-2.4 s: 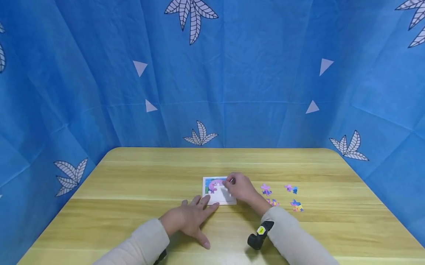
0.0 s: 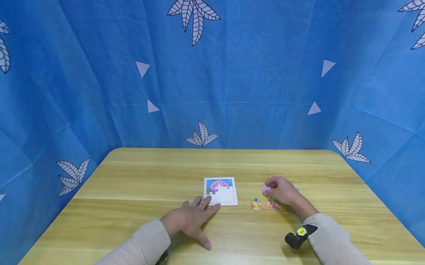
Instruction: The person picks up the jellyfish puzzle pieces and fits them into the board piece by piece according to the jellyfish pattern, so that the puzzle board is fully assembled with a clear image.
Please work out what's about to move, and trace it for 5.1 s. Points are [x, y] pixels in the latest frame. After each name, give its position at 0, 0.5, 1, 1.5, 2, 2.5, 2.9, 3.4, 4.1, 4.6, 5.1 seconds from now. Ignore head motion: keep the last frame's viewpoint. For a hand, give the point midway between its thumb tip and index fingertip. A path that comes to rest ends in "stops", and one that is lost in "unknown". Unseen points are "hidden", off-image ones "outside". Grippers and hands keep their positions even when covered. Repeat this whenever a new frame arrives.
pink and purple puzzle piece: [267, 190] [265, 186] [258, 185] [249, 185] [241, 186] [236, 187] [231, 188] [224, 189] [220, 190] stops
right hand: [264, 188] [263, 185] [259, 182] [251, 181] [242, 183] [238, 184] [232, 185] [226, 186] [223, 187] stops

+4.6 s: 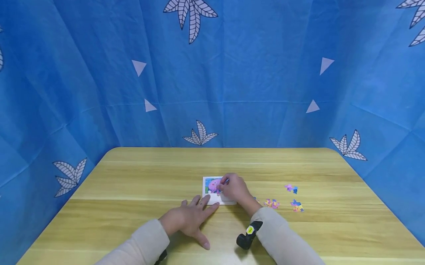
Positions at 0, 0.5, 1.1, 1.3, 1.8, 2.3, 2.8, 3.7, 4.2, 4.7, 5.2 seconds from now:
right hand: [221, 185] [221, 186] [221, 186] [221, 186] [222, 185] [225, 181] [237, 179] [264, 178] [279, 180] [289, 183] [289, 185]

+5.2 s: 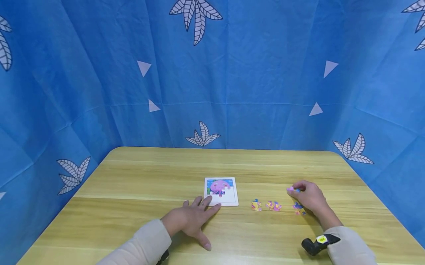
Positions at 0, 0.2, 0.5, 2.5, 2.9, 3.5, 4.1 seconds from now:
pink and blue puzzle piece: [294, 191] [293, 189] [294, 189] [261, 185] [250, 185] [235, 187] [230, 190]
right hand: [291, 188] [291, 189] [291, 188] [263, 182] [253, 182] [239, 185] [232, 186]

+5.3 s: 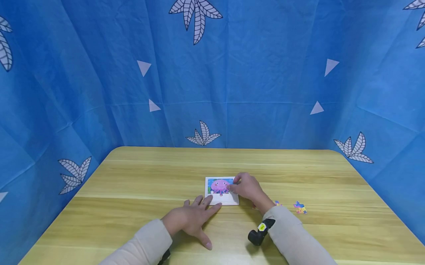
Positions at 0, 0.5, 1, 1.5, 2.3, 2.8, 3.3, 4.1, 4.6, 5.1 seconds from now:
right hand: [232, 186] [232, 186] [233, 187] [233, 186] [246, 184] [253, 194] [260, 201] stops

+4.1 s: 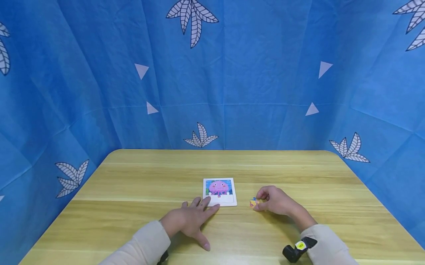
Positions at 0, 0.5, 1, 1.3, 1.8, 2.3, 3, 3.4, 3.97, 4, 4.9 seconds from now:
yellow and orange puzzle piece: [255, 203] [255, 202] [255, 202] [253, 201] [250, 197] [237, 194] [224, 196] [216, 197] [211, 199] stops
right hand: [257, 204] [256, 202] [255, 201] [254, 200] [253, 192] [237, 189] [227, 191] [219, 191] [214, 195] stops

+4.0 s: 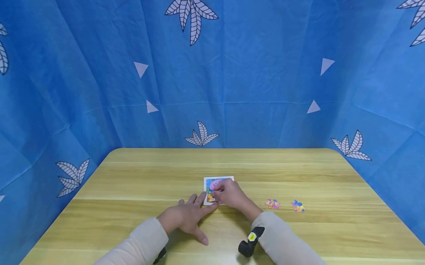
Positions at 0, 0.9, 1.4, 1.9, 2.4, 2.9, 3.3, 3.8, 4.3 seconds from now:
right hand: [214, 193] [213, 194] [214, 193] [215, 193] [215, 193] [224, 188] [241, 187] [255, 191] [265, 199]

